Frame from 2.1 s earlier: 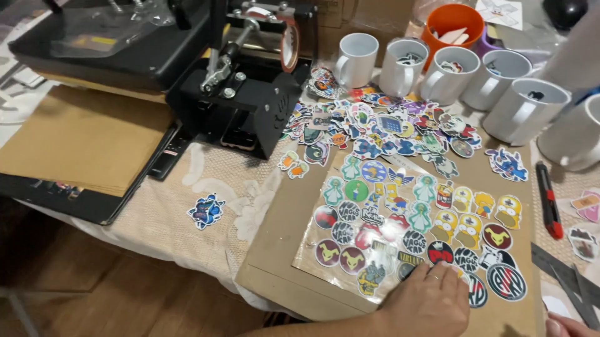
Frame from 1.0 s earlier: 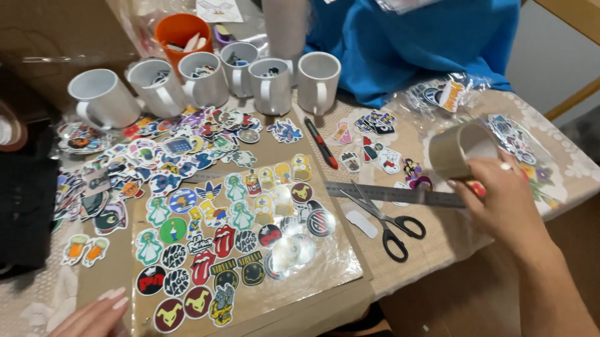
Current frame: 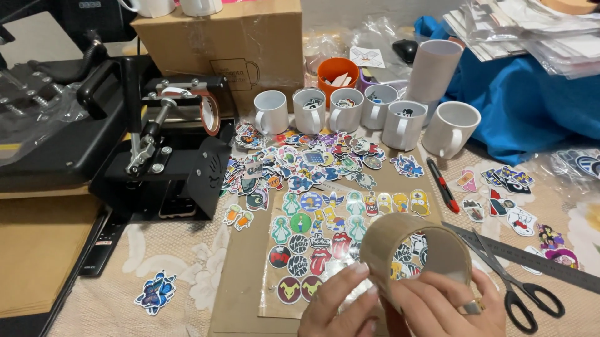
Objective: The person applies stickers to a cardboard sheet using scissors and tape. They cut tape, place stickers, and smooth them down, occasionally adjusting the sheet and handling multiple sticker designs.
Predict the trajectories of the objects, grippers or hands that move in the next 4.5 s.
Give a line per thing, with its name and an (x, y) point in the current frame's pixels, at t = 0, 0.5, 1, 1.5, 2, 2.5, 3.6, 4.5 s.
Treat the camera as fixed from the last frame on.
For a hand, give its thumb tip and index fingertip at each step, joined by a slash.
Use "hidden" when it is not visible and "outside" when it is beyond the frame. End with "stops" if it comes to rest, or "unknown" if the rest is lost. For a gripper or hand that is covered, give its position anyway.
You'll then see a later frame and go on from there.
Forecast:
roll of clear packing tape: (415, 259) (392, 282) (393, 288) (370, 295) (381, 292) (402, 289) (365, 291) (364, 288)
black-handled scissors: (511, 283) (511, 283) (511, 283) (511, 283) (511, 283) (493, 275) (475, 287) (466, 279)
left hand: (369, 310)/(375, 291) (317, 255)/(343, 235) (345, 277)/(355, 267) (334, 266)/(339, 265) (385, 254)/(383, 258) (403, 256)/(407, 265) (390, 227)/(399, 236) (406, 226)/(399, 228)
right hand: (414, 289)/(393, 286) (390, 306)/(374, 301) (396, 308)/(380, 306) (385, 316)/(366, 325) (360, 312)/(383, 323) (515, 313)/(513, 282) (468, 330)/(472, 297) (466, 321)/(461, 286)

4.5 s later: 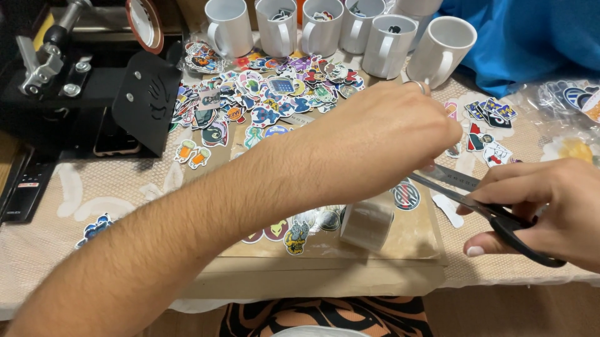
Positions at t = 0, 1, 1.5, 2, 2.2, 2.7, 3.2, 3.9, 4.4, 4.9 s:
roll of clear packing tape: (367, 223) (369, 218) (367, 216) (366, 216) (367, 216) (366, 215) (370, 209) stops
black-handled scissors: (486, 210) (480, 185) (477, 202) (462, 200) (463, 200) (456, 192) (462, 187) (443, 195) stops
strip of clear tape: hidden hidden (471, 77) (470, 79) (471, 78) (465, 75) (472, 67) (465, 64) (463, 65) hidden
left hand: (421, 153)/(415, 154) (395, 166)/(455, 101) (394, 157)/(456, 85) (392, 155)/(452, 87) (391, 155)/(451, 86) (380, 175)/(444, 81) (372, 172)/(449, 79) (376, 163)/(439, 75) (377, 160)/(439, 75) (372, 143)/(383, 44)
right hand: (467, 252)/(464, 218) (473, 201)/(483, 174) (467, 241)/(468, 204) (451, 236)/(456, 207) (454, 236)/(455, 207) (453, 227)/(459, 196) (461, 203)/(474, 183) (441, 232)/(446, 203) (439, 235)/(445, 206) (445, 232)/(447, 205)

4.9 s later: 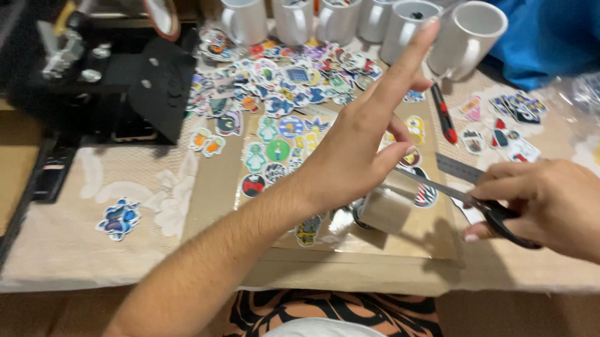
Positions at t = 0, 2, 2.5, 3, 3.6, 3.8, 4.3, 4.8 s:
roll of clear packing tape: (386, 208) hidden (405, 192) (405, 194) (405, 203) (406, 205) (390, 213) (381, 211)
black-handled scissors: (471, 200) hidden (478, 190) (480, 193) (480, 200) (483, 203) (472, 213) (457, 203)
left hand: (398, 143)/(419, 39) (153, 94)/outside (160, 95)/outside (170, 68)/(149, 68) (175, 79)/(146, 63) (176, 79)/(139, 55) (240, 88)/(222, 61) (389, 190)/(398, 185)

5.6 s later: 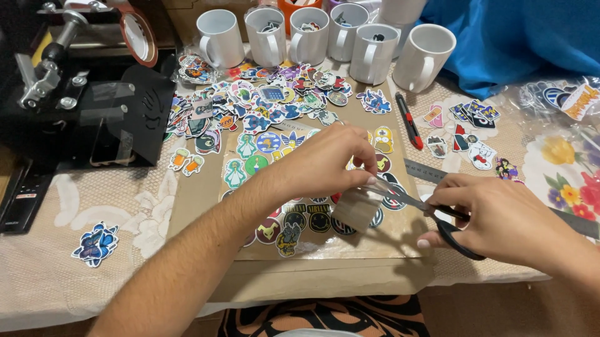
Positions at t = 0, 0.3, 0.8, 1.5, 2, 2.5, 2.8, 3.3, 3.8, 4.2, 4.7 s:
roll of clear packing tape: (357, 208) (357, 207) (373, 190) (353, 196) (331, 210) (340, 201) (340, 202) (332, 203) stops
black-handled scissors: (427, 208) (422, 207) (414, 187) (393, 191) (449, 196) (378, 195) (370, 191) (429, 194) (407, 168) (407, 170) (413, 174)
left hand: (374, 178)/(371, 179) (374, 176)/(371, 178) (382, 150)/(378, 152) (385, 145)/(371, 148) (368, 168)/(355, 166) (349, 152)/(345, 153) (360, 148)/(353, 151) (352, 156)/(344, 158) (350, 153)/(342, 155) (351, 151)/(343, 156) (355, 147)/(346, 153)
right hand: (420, 245)/(432, 219) (417, 241)/(432, 219) (374, 202)/(401, 184) (355, 187)/(379, 171) (440, 239)/(443, 213) (347, 222)/(364, 195) (338, 212)/(362, 188) (423, 234)/(421, 194) (415, 215)/(403, 178) (415, 213)/(398, 176) (420, 212)/(406, 180)

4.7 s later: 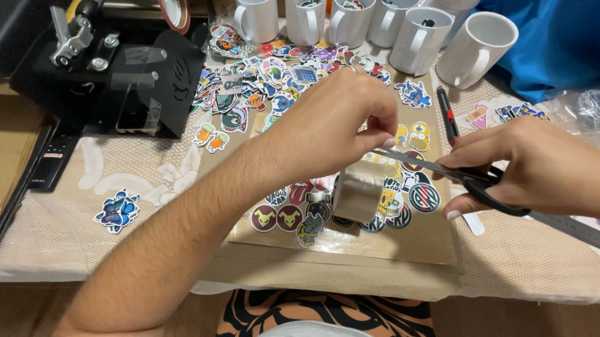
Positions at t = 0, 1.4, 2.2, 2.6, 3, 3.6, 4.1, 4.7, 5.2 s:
roll of clear packing tape: (358, 194) (367, 182) (363, 184) (368, 190) (360, 183) (354, 189) stops
black-handled scissors: (448, 173) (452, 164) (452, 162) (455, 152) (479, 145) (425, 176) (424, 173) (427, 173) (427, 160)
left hand: (393, 137)/(383, 143) (181, 127)/(169, 131) (373, 183)/(364, 123) (388, 153)/(387, 147) (393, 154)/(390, 150) (382, 152)/(379, 149) (379, 151)/(377, 147) (385, 147)/(395, 100) (368, 159)/(394, 86)
right hand: (451, 214)/(439, 179) (455, 205)/(435, 165) (449, 188)/(449, 154) (456, 166)/(457, 143) (465, 169)/(483, 145) (422, 218)/(425, 182) (419, 213)/(420, 181) (422, 207)/(420, 178) (429, 175)/(439, 160)

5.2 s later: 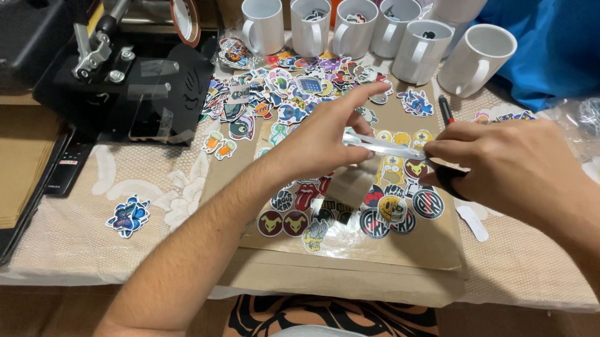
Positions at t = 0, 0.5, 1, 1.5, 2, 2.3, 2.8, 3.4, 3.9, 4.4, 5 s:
roll of clear packing tape: (351, 183) (371, 183) (370, 187) (370, 187) (374, 194) (385, 193) (391, 189) (391, 191) (389, 195) (394, 192) outside
black-handled scissors: (422, 156) (462, 162) (438, 194) (440, 193) (437, 190) (484, 196) (530, 193) (540, 204) stops
left hand: (366, 156)/(390, 86) (379, 166)/(401, 80) (391, 159)/(420, 89) (392, 154)/(421, 91) (378, 174)/(389, 88) (392, 173)/(394, 82) (399, 171)/(384, 89) (395, 176)/(380, 95) (400, 176)/(380, 97) (398, 177)/(377, 96) (395, 174)/(376, 94)
right hand: (425, 172)/(434, 157) (450, 194)/(471, 165) (428, 229)/(444, 206) (430, 228)/(443, 204) (430, 218)/(447, 199) (467, 213)/(486, 197) (510, 212)/(517, 196) (412, 177)/(427, 178) (414, 180)/(415, 175) (395, 206)/(393, 195) (586, 171)/(592, 181)

